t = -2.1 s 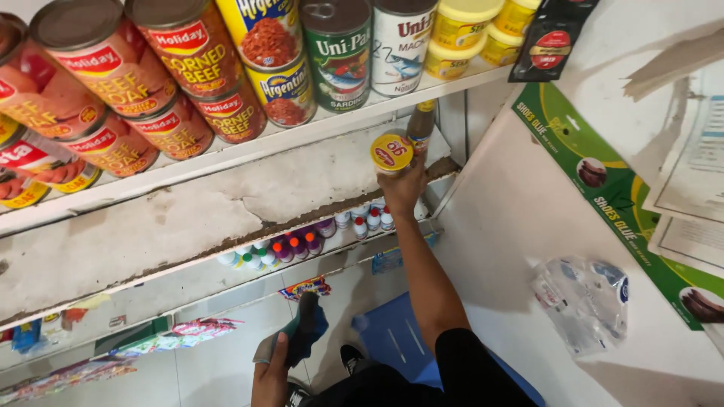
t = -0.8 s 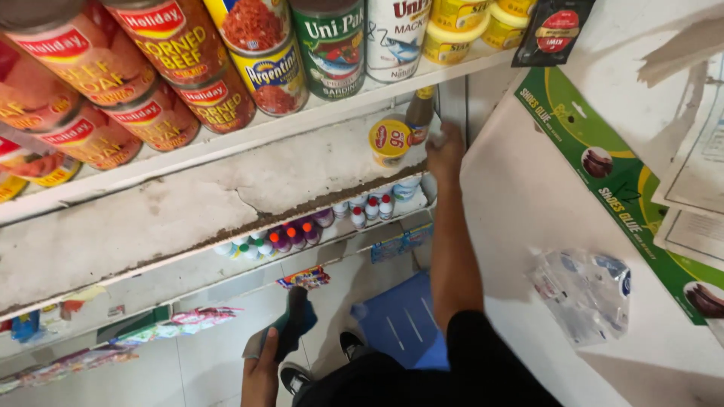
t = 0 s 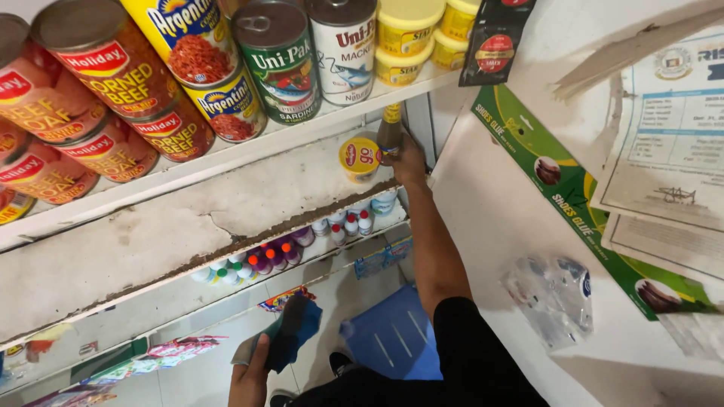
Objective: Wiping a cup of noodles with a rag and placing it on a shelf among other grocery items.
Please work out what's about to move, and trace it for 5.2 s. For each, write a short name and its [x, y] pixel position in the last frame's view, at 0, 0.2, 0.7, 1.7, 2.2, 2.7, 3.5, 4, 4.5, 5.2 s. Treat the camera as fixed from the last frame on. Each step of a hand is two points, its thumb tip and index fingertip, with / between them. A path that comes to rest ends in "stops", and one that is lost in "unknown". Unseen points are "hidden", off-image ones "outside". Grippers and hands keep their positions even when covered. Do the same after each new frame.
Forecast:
yellow Lucky Me noodle cup: [360, 158] [360, 158] [360, 158] [361, 155] [363, 156] [363, 157] [366, 152] [370, 157] [700, 137] [700, 137]
grey and teal rag: [287, 332] [284, 329] [286, 328] [282, 331] [284, 330] [287, 332] [286, 330] [294, 334] [474, 284] outside
left hand: [260, 338]/[271, 337] [264, 332]/[274, 336] [265, 329]/[276, 333] [259, 335]/[268, 338] [262, 331]/[270, 337] [264, 333]/[275, 337] [265, 337]/[271, 337] [278, 335]/[282, 335] [441, 298]/[437, 292] outside
right hand: [382, 157]/[389, 133] [381, 164]/[393, 138] [376, 183]/[396, 157] [349, 177]/[380, 162] [347, 177]/[383, 162] [346, 176]/[381, 158] [349, 172]/[383, 155] [353, 177]/[389, 159] [535, 292]/[595, 306] outside

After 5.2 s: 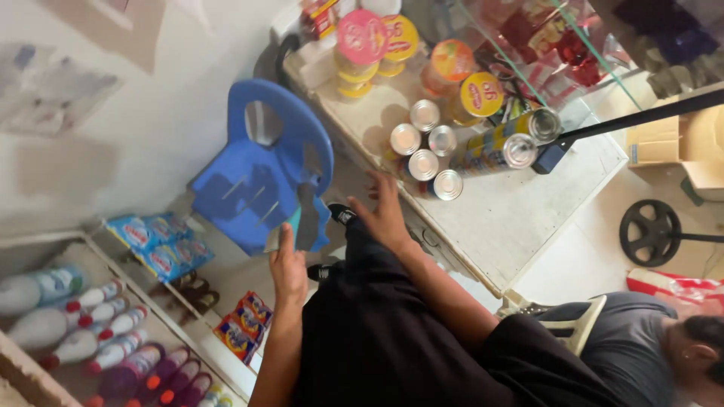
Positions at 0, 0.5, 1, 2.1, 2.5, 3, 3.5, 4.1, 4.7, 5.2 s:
yellow Lucky Me noodle cup: [397, 40] [397, 40] [622, 175] outside outside outside outside outside outside outside
grey and teal rag: [299, 224] [447, 178] [493, 179] outside outside outside outside outside outside outside
left hand: [291, 228]/[300, 227] [432, 180]/[426, 203] [487, 169]/[481, 176] outside outside outside outside outside outside outside
right hand: [348, 201]/[368, 171] [531, 173]/[574, 158] [564, 183]/[607, 179] outside outside outside outside outside outside outside

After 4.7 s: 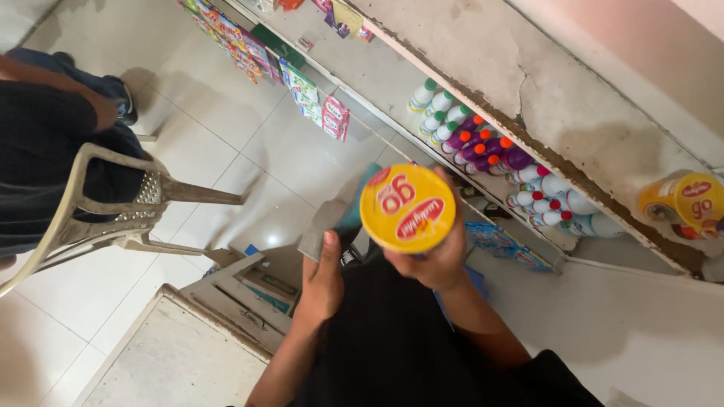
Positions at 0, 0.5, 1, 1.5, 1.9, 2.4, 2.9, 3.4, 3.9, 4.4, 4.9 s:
yellow Lucky Me noodle cup: [407, 210] [398, 220] [395, 234] [377, 245] [384, 231] [383, 218] [396, 230] [388, 234] [396, 237] [392, 237] [384, 238]
grey and teal rag: [337, 218] [327, 228] [336, 228] [324, 233] [325, 228] [329, 218] [331, 215] [330, 228] [338, 226] [334, 225] [327, 225]
left hand: [330, 226]/[339, 200] [349, 229]/[354, 205] [344, 243]/[352, 211] [327, 250]/[336, 223] [329, 240]/[337, 209] [335, 233]/[337, 203] [324, 233]/[331, 204] [335, 242]/[340, 212] [344, 243]/[351, 214] [338, 243]/[343, 216] [330, 242]/[334, 216]
right hand: [380, 254]/[440, 180] [384, 272]/[434, 183] [392, 289]/[416, 204] [383, 298]/[397, 198] [389, 287]/[407, 186] [368, 264]/[406, 194] [387, 281]/[411, 201] [389, 283]/[402, 201] [402, 292]/[411, 211] [398, 288]/[406, 211] [387, 301]/[393, 215]

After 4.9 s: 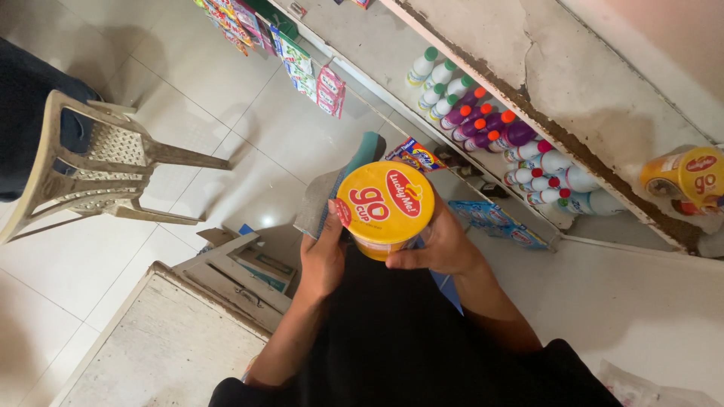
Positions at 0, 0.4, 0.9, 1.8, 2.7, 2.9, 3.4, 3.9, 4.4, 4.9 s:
yellow Lucky Me noodle cup: [386, 206] [387, 206] [384, 215] [393, 176] [403, 187] [431, 166] [415, 167] [402, 173] [394, 185] [393, 194]
grey and teal rag: [325, 193] [325, 195] [323, 198] [331, 188] [335, 196] [350, 191] [337, 193] [330, 190] [330, 193] [331, 198]
left hand: [328, 211]/[332, 184] [329, 209]/[335, 183] [326, 213]/[333, 189] [334, 200]/[336, 175] [335, 197]/[345, 180] [340, 205]/[344, 180] [335, 203]/[339, 177] [329, 200]/[335, 171] [330, 200]/[337, 176] [353, 211]/[352, 182]
right hand: [388, 270]/[395, 182] [393, 264]/[400, 183] [397, 271]/[400, 185] [393, 213]/[428, 154] [387, 236]/[425, 172] [405, 207]/[450, 153] [397, 214]/[442, 145] [388, 221]/[428, 150] [386, 236]/[426, 157] [378, 251]/[417, 160]

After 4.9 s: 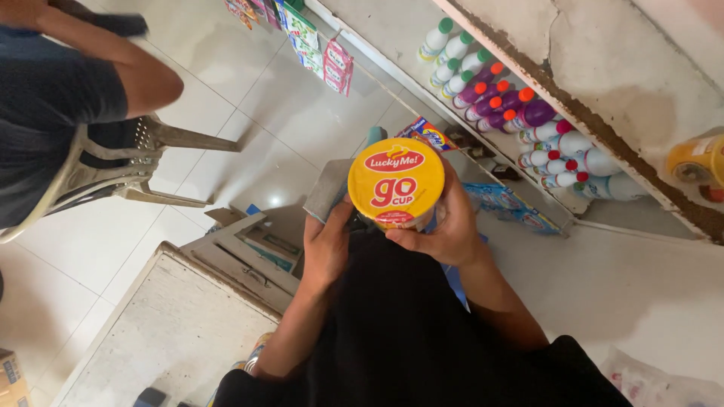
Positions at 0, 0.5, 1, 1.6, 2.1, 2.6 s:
yellow Lucky Me noodle cup: [396, 183] [407, 165] [413, 173] [403, 184] [390, 186] [382, 202]
left hand: [354, 200]/[354, 171] [346, 220]/[341, 189] [355, 216]/[359, 190] [362, 215]/[368, 186] [350, 215]/[353, 184] [344, 213]/[351, 189]
right hand: [381, 242]/[422, 147] [396, 221]/[438, 137] [398, 230]/[443, 141] [397, 245]/[431, 148] [386, 246]/[412, 149] [383, 259]/[402, 160]

